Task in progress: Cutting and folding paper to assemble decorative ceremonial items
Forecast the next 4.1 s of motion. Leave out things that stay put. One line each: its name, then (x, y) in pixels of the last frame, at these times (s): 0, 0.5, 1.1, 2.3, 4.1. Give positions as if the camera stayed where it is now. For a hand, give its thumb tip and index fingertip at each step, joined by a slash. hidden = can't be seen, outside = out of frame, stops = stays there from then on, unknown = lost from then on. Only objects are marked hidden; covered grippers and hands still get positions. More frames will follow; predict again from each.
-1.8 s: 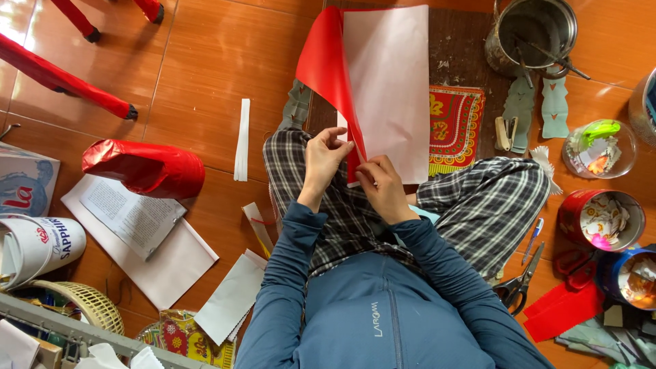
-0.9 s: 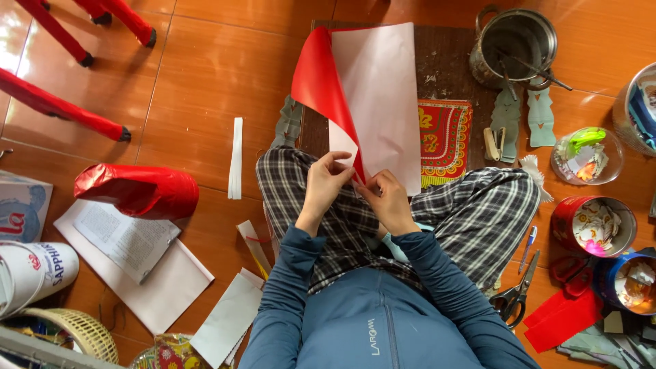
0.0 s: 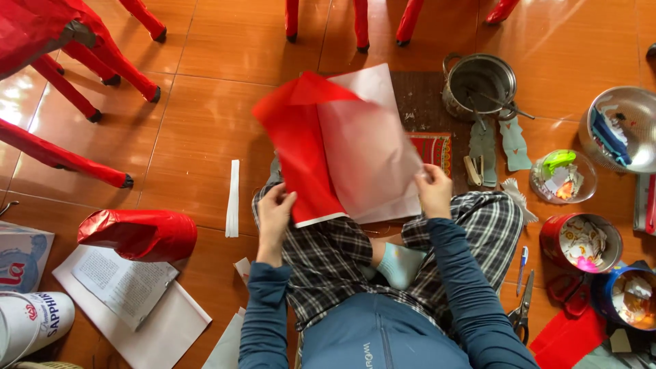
large red paper sheet with white back: (338, 147) (325, 152) (342, 155) (383, 121) (384, 191)
left hand: (296, 195)/(288, 184) (274, 208)/(265, 196) (282, 189)/(274, 172) (343, 156)/(335, 152) (305, 179)/(299, 178)
right hand: (415, 175)/(422, 163) (335, 200)/(334, 192) (348, 172)/(347, 158) (459, 137)/(451, 131) outside

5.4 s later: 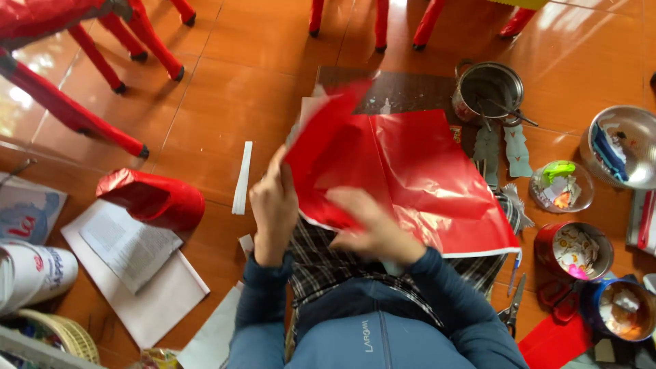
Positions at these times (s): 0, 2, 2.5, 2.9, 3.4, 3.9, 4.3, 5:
large red paper sheet with white back: (395, 174) (471, 169) (467, 164) (425, 144) (405, 83) (367, 155) (365, 155) (361, 156)
left hand: (285, 165)/(288, 142) (311, 151)/(316, 149) (292, 136)/(293, 136) (249, 120)/(247, 120) (232, 124)/(226, 131) (291, 200)/(283, 209) (288, 203)/(283, 209) (392, 204)/(385, 183)

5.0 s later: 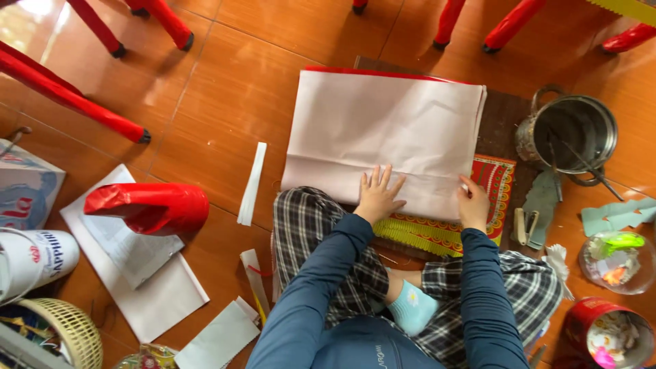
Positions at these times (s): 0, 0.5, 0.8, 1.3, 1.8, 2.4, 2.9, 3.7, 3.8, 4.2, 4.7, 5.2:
left hand: (406, 201)/(403, 176) (406, 200)/(403, 176) (407, 197)/(401, 176) (405, 198)/(399, 175) (402, 200)/(398, 176) (401, 205)/(396, 179) (400, 206)/(396, 181) (400, 223)/(395, 181) stops
right hand: (458, 189)/(460, 175) (458, 191)/(460, 178) (456, 192)/(458, 178) (454, 191)/(458, 177) (457, 122)/(473, 119) (463, 98)/(465, 97) (467, 106)/(467, 98) (458, 111)/(466, 99) (457, 112)/(466, 101) (455, 105)/(458, 102) stops

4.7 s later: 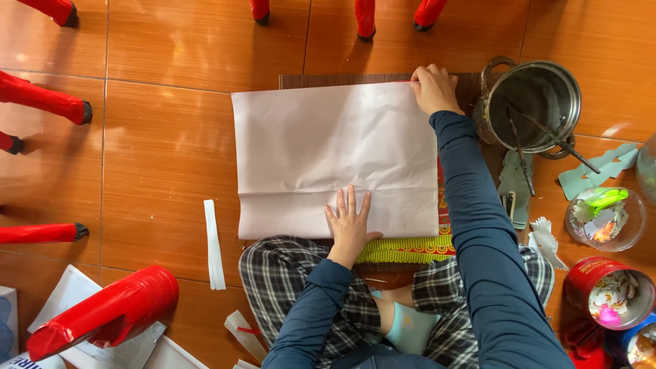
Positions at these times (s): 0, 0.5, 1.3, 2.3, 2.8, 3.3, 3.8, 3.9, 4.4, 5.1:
large red paper sheet with white back: (336, 162) (336, 163) (332, 162) (321, 179) (324, 175) (334, 169) (327, 174) (331, 174) (330, 183) (347, 203)
left hand: (381, 237)/(367, 192) (381, 237)/(365, 192) (378, 241)/(363, 194) (363, 253)/(352, 206) (306, 234)/(324, 217) (256, 252)/(267, 212) (249, 216)/(252, 190) (240, 190)/(231, 172) (241, 179)/(234, 183) (171, 197)/(179, 207)
right hand: (413, 84)/(416, 84) (412, 81)/(416, 83) (415, 79)/(418, 70) (395, 215)/(405, 200) (396, 210)/(406, 195) (397, 214)/(407, 199) (431, 175)/(433, 176) (439, 159)/(440, 158) (427, 167)/(432, 163) (486, 180)/(485, 188)

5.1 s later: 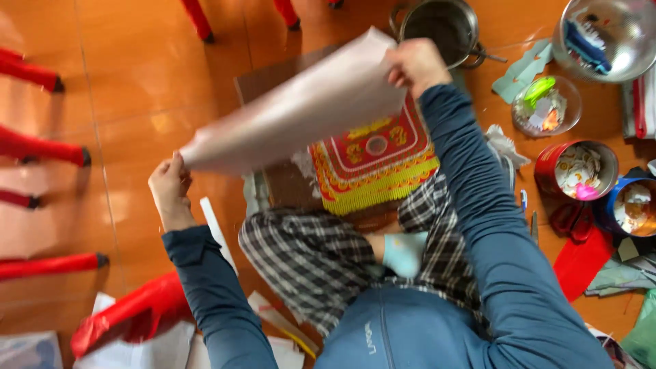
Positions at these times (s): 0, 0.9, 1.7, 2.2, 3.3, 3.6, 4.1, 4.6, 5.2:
large red paper sheet with white back: (302, 111) (324, 130) (325, 153) (327, 156) (325, 159) (324, 159) (325, 159) stops
left hand: (173, 153)/(180, 162) (208, 162)/(212, 167) (264, 197)/(260, 210) (264, 195)/(261, 207) (353, 171)/(345, 152) (351, 170)/(345, 151) (348, 164)/(335, 146) stops
right hand: (388, 53)/(391, 59) (427, 57)/(430, 69) (404, 140)/(413, 148) (404, 140)/(412, 146) (402, 137)/(397, 122) (402, 136)/(397, 121) (408, 134)/(402, 119) (329, 144)/(318, 132) (329, 122)/(326, 122)

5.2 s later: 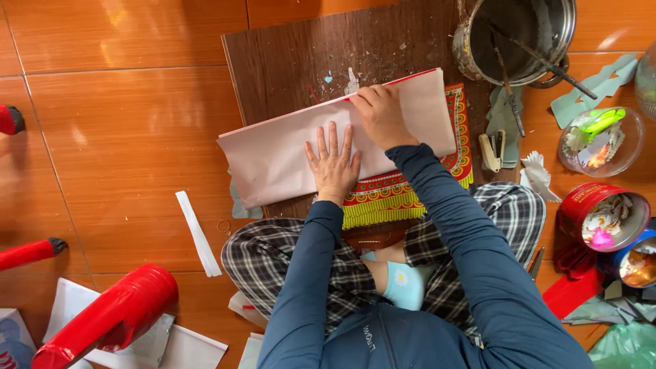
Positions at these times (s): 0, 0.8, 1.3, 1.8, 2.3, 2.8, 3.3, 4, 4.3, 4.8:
right hand: (352, 101)/(349, 99) (345, 108)/(351, 105) (343, 115)/(347, 110) (341, 118)/(342, 114) (340, 120)/(338, 119) (313, 127)/(308, 118) (278, 124)/(283, 120) (266, 118)/(264, 104) (345, 103)/(345, 95) (394, 88)/(396, 81)

